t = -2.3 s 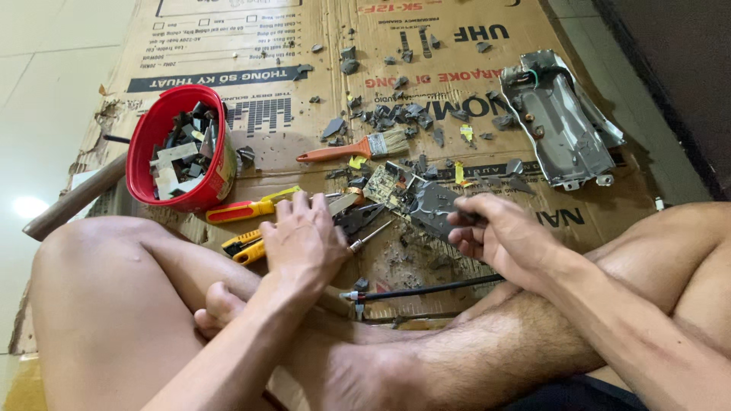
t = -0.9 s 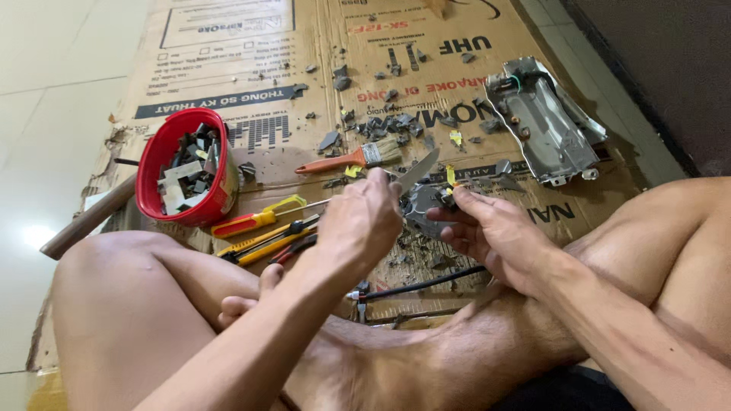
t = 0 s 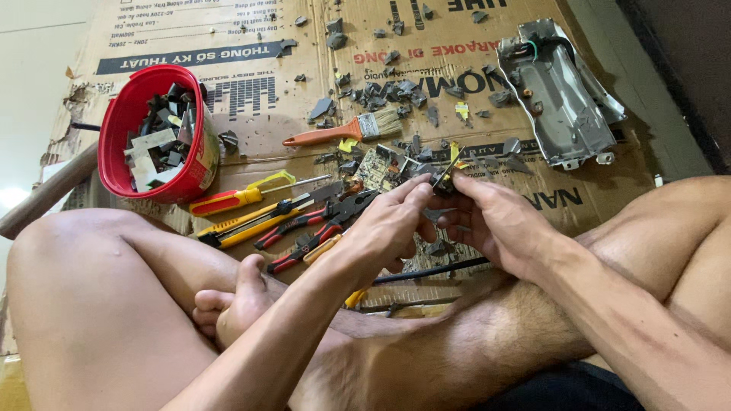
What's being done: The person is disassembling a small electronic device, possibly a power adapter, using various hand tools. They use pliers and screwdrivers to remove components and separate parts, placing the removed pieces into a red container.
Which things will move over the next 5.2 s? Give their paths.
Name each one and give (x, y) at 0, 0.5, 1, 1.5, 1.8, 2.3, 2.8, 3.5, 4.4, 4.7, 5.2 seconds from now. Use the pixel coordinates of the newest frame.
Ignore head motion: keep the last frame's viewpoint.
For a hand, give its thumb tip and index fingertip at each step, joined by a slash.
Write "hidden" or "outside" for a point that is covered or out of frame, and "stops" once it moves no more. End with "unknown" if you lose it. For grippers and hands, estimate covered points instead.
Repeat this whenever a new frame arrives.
small black transformer component: (443, 183) (442, 189) (456, 181) (455, 186) (454, 184) (438, 181) (439, 187) (438, 201) (440, 202) (446, 204) (539, 130)
yellow-handled knife: (394, 245) (414, 218) (377, 237) (399, 252) (398, 250) (399, 251) (405, 247) (399, 252) (403, 251) (407, 252) (370, 249)
left hand: (428, 188)/(433, 184) (445, 189)/(442, 171) (413, 174)/(407, 177) (443, 182)/(446, 173) (434, 186)/(442, 180) (438, 192)/(437, 184) (434, 195)/(434, 180) (415, 193)/(424, 185) (427, 200)/(436, 197) (436, 194)/(443, 192) (387, 190)/(401, 204)
right hand: (454, 177)/(430, 188) (455, 173)/(434, 189) (466, 169)/(442, 183) (458, 167)/(441, 176) (461, 174)/(442, 179) (447, 189)/(432, 169) (446, 191)/(429, 170) (440, 199)/(432, 179) (444, 200)/(440, 181) (440, 204)/(429, 188) (536, 117)/(546, 111)

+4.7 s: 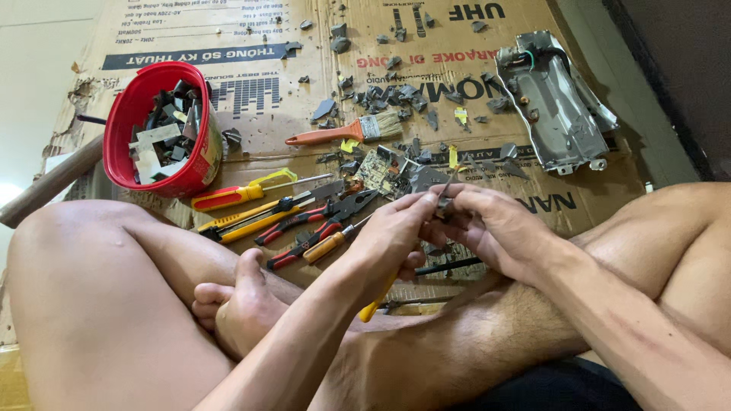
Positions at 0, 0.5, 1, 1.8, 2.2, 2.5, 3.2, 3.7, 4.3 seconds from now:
grey power adapter with exposed circuit board and cable: (420, 180) (420, 180) (420, 180) (420, 180) (412, 164) (422, 146) (507, 150) (515, 170) (545, 144)
small black transformer component: (444, 203) (534, 137) hidden hidden (548, 130) stops
yellow-handled knife: (405, 249) (371, 234) (425, 124) (356, 211) (309, 204) (309, 179) (323, 174) (250, 132) hidden
red and yellow screwdriver: (249, 193) (249, 193) (249, 193) (249, 193) (249, 193) (249, 193) (247, 188) (197, 192) (224, 165)
yellow utility knife: (258, 218) (258, 218) (258, 218) (258, 218) (258, 218) (258, 218) (235, 216) (199, 206) hidden
red and black pliers: (320, 223) (320, 223) (320, 223) (320, 223) (320, 223) (320, 223) (323, 194) (301, 170) (268, 133)
left hand: (435, 192)/(441, 192) (388, 188)/(400, 203) (427, 123)/(433, 145) (373, 177)/(372, 192) (346, 200)/(328, 195) (344, 222)/(313, 184) (328, 225)/(311, 192) (273, 175)/(227, 125) (329, 134)/(328, 131)
right hand: (439, 203)/(428, 188) (531, 124)/(541, 118) (500, 101)/(512, 79) (509, 72)/(507, 62) (414, 227)/(431, 157) (418, 199)/(449, 159) (489, 199)/(530, 160) (521, 224)/(538, 183) (523, 200)/(560, 175)

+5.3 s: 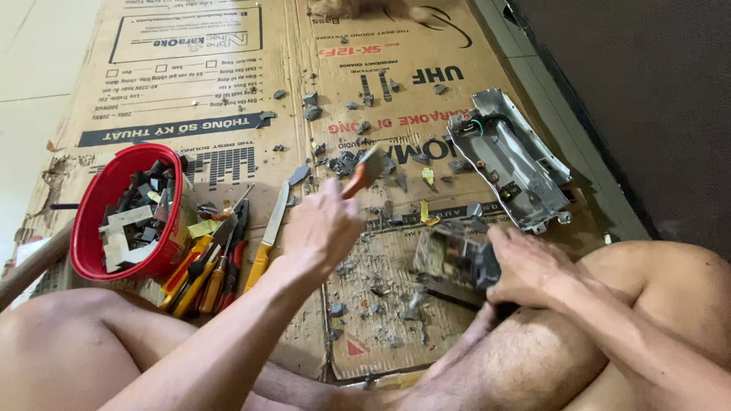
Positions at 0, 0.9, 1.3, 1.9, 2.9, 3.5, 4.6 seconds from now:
grey power adapter with exposed circuit board and cable: (468, 263) (471, 275) (468, 276) (468, 265) (482, 223) (478, 239) (457, 229)
orange-handled paintbrush: (356, 183) (460, 191) (415, 177) (382, 243) (389, 240) (342, 310) (306, 227)
left hand: (347, 206)/(345, 208) (455, 187)/(448, 199) (412, 194)/(402, 192) (362, 240)/(365, 239) (373, 243)/(374, 249) (327, 294)/(334, 300) (282, 242)/(291, 237)
right hand: (483, 303)/(495, 250) (500, 307)/(496, 258) (496, 306)/(493, 256) (493, 301)/(492, 254) (481, 250)/(508, 218) (446, 297)/(443, 286) (447, 256)/(456, 256)

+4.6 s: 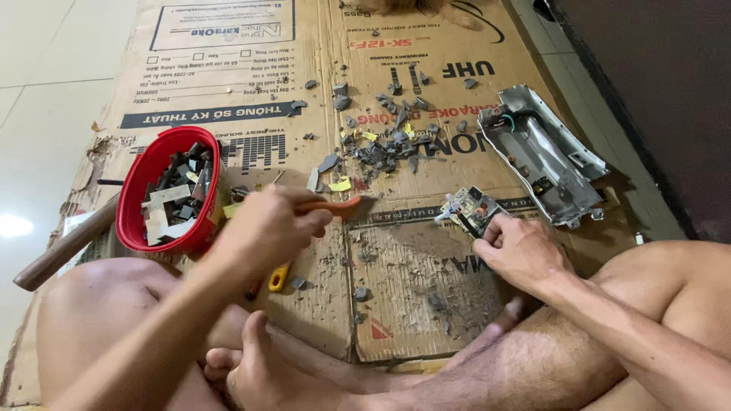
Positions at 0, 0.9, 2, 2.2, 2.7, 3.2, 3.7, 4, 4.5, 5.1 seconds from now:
grey power adapter with exposed circuit board and cable: (489, 219) (486, 220) (482, 215) (483, 216) (484, 216) (492, 218) (474, 234) (453, 251) stops
orange-handled paintbrush: (345, 208) (323, 193) (384, 207) (339, 229) (325, 225) (402, 212) (355, 160) stops
orange-handled screwdriver: (250, 259) (250, 259) (250, 259) (250, 259) (250, 259) hidden hidden hidden hidden (240, 235)
left hand: (322, 220)/(330, 216) (296, 200)/(296, 202) (385, 192)/(380, 189) (328, 210)/(316, 205) (323, 200)/(319, 196) (389, 196)/(395, 200) (307, 266)/(293, 246) (290, 264)/(283, 248) (279, 239)/(268, 234) (268, 263)/(251, 257)
right hand: (478, 245)/(487, 247) (475, 252)/(483, 253) (471, 252)/(481, 252) (474, 250)/(482, 250) (474, 250)/(482, 252) (467, 257)/(474, 256) (484, 261)/(494, 219) (470, 274)/(455, 234) (413, 251)/(447, 232) (418, 242)/(444, 231)

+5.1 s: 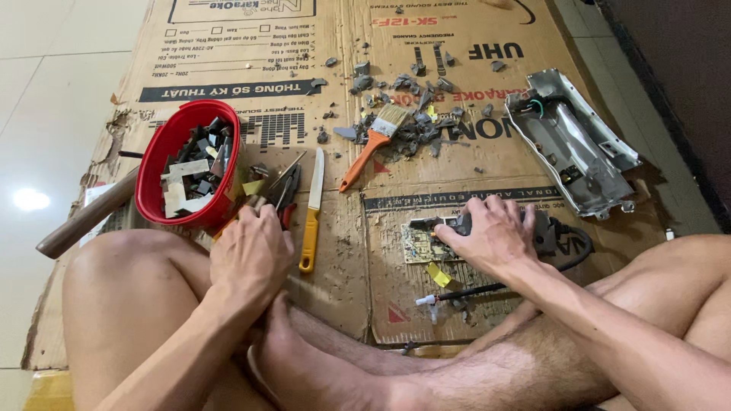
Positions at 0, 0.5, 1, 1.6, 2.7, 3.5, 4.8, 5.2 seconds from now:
grey power adapter with exposed circuit board and cable: (468, 234) (469, 238) (467, 244) (478, 242) (471, 235) (465, 236) (468, 241) (485, 244)
orange-handled screwdriver: (258, 211) (308, 222) (403, 226) hidden (414, 256) hidden hidden (414, 276)
left hand: (285, 241)/(268, 234) (324, 237)/(313, 225) (412, 223)/(391, 235) (445, 223)/(431, 237) (419, 256)/(423, 266) (433, 260)/(430, 258) (411, 292)/(413, 256) (426, 280)/(422, 280)
right hand: (438, 226)/(464, 217) (462, 267)/(466, 214) (468, 274)/(472, 229) (459, 282)/(471, 229) (434, 245)/(464, 226) (438, 259)/(459, 222) (441, 263)/(459, 221) (434, 264)/(441, 257)

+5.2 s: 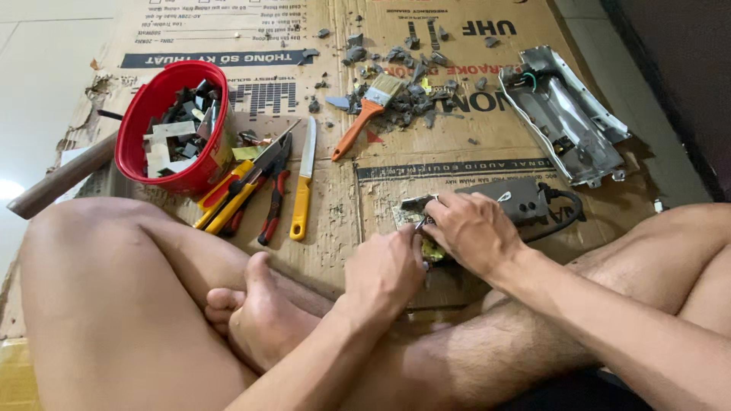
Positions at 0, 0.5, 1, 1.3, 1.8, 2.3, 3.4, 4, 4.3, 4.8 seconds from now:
grey power adapter with exposed circuit board and cable: (480, 208) (475, 207) (475, 208) (474, 207) (480, 206) (482, 207) (463, 209) stops
orange-handled paintbrush: (369, 111) (369, 111) (369, 107) (368, 137) (372, 144) stops
yellow utility knife: (232, 202) (232, 202) (232, 202) (232, 202) (234, 219) (235, 237) (241, 241) stops
red and black pliers: (266, 192) (266, 192) (266, 192) (266, 192) (269, 171) (272, 173) (397, 253) (414, 250) stops
orange-handled screwdriver: (409, 237) (393, 240) (389, 273) (389, 273) (389, 273) (389, 273) hidden hidden hidden hidden
left hand: (421, 240)/(417, 244) (402, 242)/(395, 248) (372, 180)/(358, 159) (361, 196)/(348, 196) (275, 186)/(248, 175) (283, 199)/(252, 185) (398, 269)/(408, 289) (420, 269)/(419, 277) (413, 267)/(411, 279) (421, 261)/(414, 269)
right hand: (428, 230)/(435, 222) (430, 228)/(437, 228) (439, 229)/(441, 201) (434, 222)/(434, 200) (432, 217)/(441, 212) (435, 219)/(438, 216) (464, 227)/(455, 187) stops

